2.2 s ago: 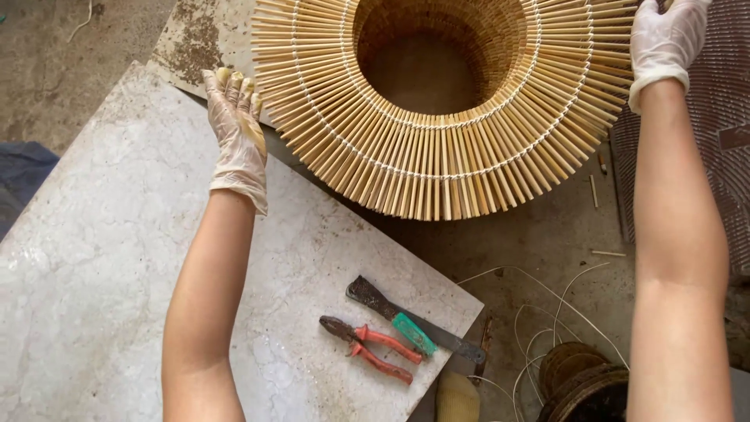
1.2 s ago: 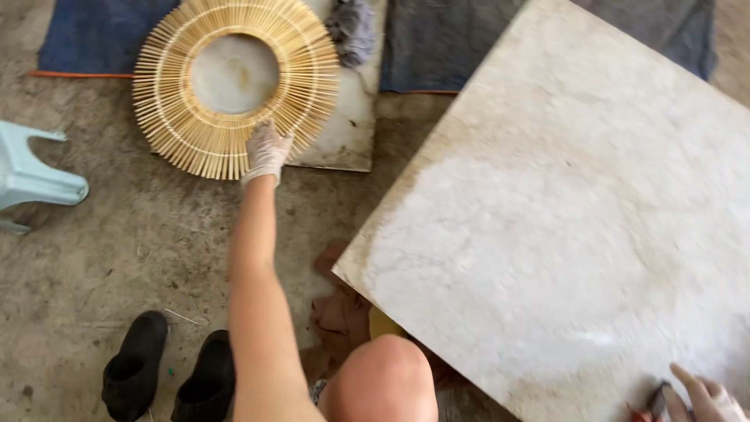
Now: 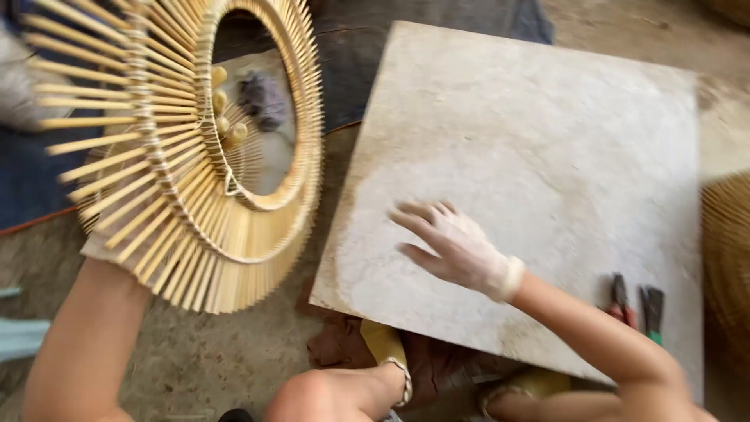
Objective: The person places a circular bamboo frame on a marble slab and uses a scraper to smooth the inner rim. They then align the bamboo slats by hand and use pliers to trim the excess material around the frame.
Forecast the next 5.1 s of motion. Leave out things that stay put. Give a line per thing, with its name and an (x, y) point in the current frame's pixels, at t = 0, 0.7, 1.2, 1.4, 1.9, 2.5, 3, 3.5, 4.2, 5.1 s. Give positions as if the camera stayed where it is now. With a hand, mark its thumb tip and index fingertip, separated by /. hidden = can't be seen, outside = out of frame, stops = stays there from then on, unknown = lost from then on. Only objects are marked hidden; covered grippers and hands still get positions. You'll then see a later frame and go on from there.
round bamboo slat frame: (234, 105) (453, 237) (451, 234) (459, 228) (465, 218) (438, 201) (448, 206) (431, 212) (422, 218) (450, 218)
left hand: (237, 122)/(243, 120) (300, 194)/(309, 190) (400, 247)/(398, 233) (454, 307)/(466, 281) (393, 257)/(403, 253) (412, 266)/(411, 257) (425, 280)/(429, 261) (395, 283)/(417, 277) (399, 293)/(398, 282) (371, 209)/(369, 193)
right hand: (405, 253)/(396, 210) (408, 302)/(410, 283) (459, 326)/(457, 319) (493, 332)/(490, 324) (489, 323)/(487, 314) (459, 312)/(458, 308) (434, 335)/(428, 338) (437, 328)/(429, 331) (444, 322)/(437, 330) (521, 265)/(530, 253)

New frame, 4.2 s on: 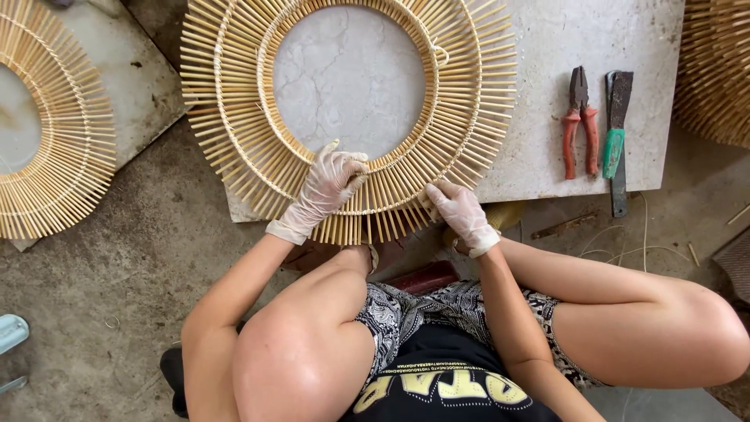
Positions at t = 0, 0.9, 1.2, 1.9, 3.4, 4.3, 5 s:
round bamboo slat frame: (348, 84) (376, 70) (374, 93) (385, 85) (390, 78) (401, 91) (415, 89)
green-handled scraper: (616, 124) (616, 124) (635, 120) (451, 90) (473, 92) (353, 42) (448, 16)
left hand: (367, 174)/(362, 161) (290, 67)/(276, 43) (304, 64)/(287, 40) (287, 98)/(278, 76) (326, 35)/outside (312, 41)/outside (319, 80)/(315, 49)
right hand: (429, 184)/(423, 193) (511, 72)/(522, 49) (617, 129)/(641, 123) (455, 116)/(465, 97) (464, 115)/(489, 103) (399, 33)/(413, 41) (466, 55)/(472, 42)

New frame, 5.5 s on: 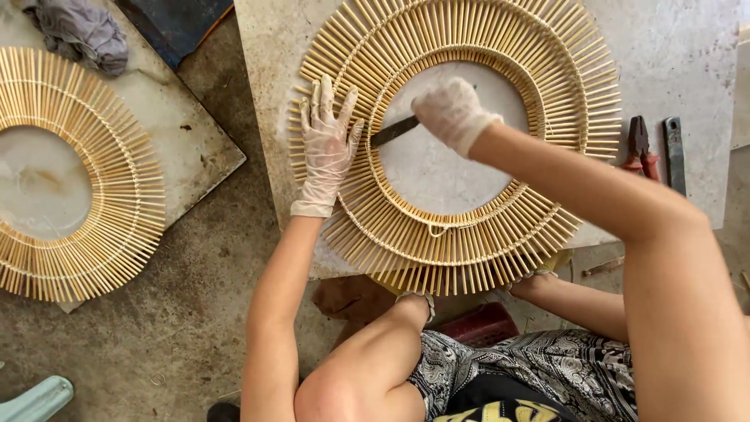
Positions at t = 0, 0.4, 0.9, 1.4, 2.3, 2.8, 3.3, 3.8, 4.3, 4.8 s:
round bamboo slat frame: (455, 137) (454, 133) (446, 134) (453, 142) (447, 140) (449, 140) (447, 137) (429, 137) (473, 102) (524, 17)
green-handled scraper: (410, 123) (452, 72) (519, 101) (425, 106) (460, 95) (428, 102) (680, 117) (651, 131) (667, 160) (667, 160)
left hand: (364, 118)/(353, 83) (365, 115)/(354, 81) (367, 131)/(365, 89) (370, 96)/(372, 63) (372, 128)/(380, 89) (372, 129)/(380, 93) (368, 125)/(382, 87) (458, 219)/(468, 207) (537, 176)/(537, 135) (434, 101)/(467, 28)
right hand: (456, 101)/(460, 107) (490, 78)/(497, 86) (529, 113)/(536, 95) (460, 104)/(468, 108) (475, 101)/(486, 96) (463, 96)/(475, 104) (656, 128)/(678, 122) (642, 140)/(662, 134) (742, 130)/(736, 119) (492, 248)/(505, 242)

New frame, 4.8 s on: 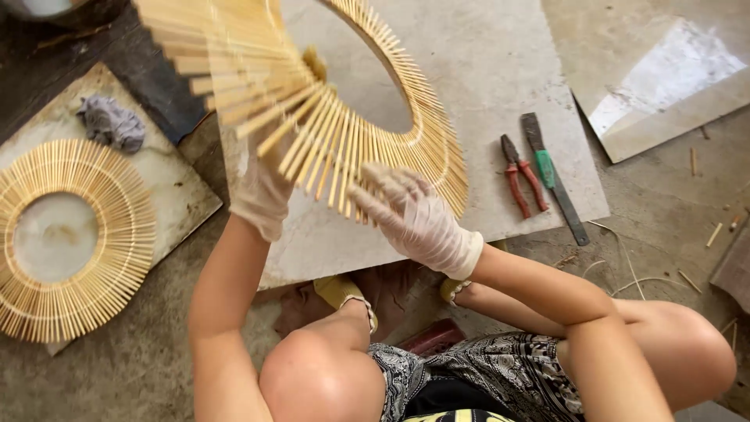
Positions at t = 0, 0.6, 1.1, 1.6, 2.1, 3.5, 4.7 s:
round bamboo slat frame: (346, 64) (363, 167) (372, 190) (375, 213) stops
left hand: (279, 100)/(303, 70) (279, 276)/(299, 273) (283, 227)/(289, 228) (375, 160)/(355, 120) (373, 161)/(356, 122) (377, 164)/(367, 121) (380, 164)/(370, 120)
right hand: (378, 213)/(356, 187) (435, 287)/(396, 276) (410, 121)/(419, 121) (363, 95)/(361, 90) (375, 95)/(373, 88) stops

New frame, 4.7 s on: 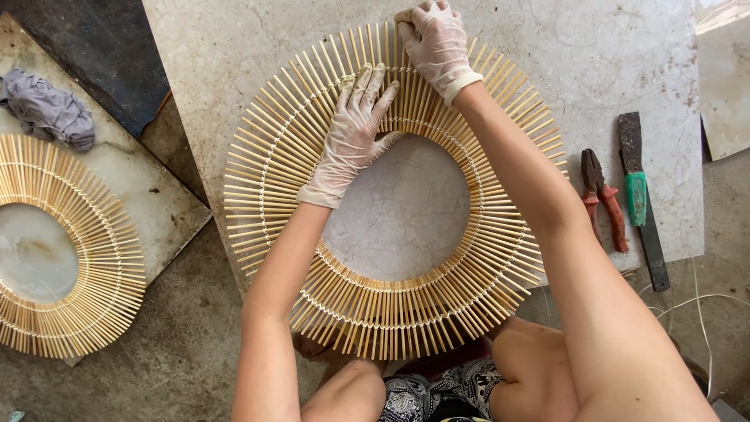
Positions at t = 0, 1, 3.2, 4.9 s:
left hand: (405, 140)/(393, 79) (393, 139)/(373, 80) (381, 141)/(351, 86) (395, 137)/(379, 78)
right hand: (400, 24)/(399, 18) (384, 28)/(379, 16) (386, 26)/(390, 17) (397, 23)/(390, 22)

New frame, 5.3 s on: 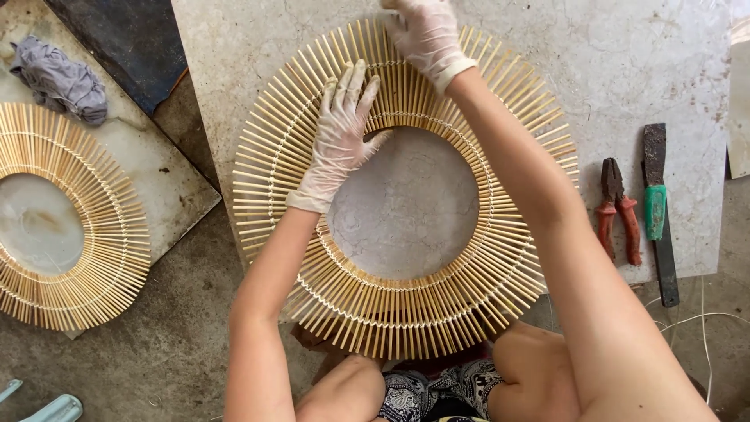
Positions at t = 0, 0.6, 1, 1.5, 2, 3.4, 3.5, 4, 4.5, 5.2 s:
left hand: (395, 133)/(368, 71) (399, 135)/(376, 71) (402, 131)/(377, 70) (407, 130)/(397, 70) (410, 129)/(397, 68) (399, 125)/(380, 70) (398, 124)/(379, 71) (400, 125)/(380, 70) (402, 124)/(385, 67) (409, 126)/(406, 67)
right hand: (388, 11)/(388, 1) (387, 12)/(383, 6) (392, 12)/(383, 8) (400, 10)/(407, 12) (412, 12)/(411, 5) (426, 6)/outside (404, 9)/outside (397, 3)/outside (437, 2)/outside (432, 13)/outside

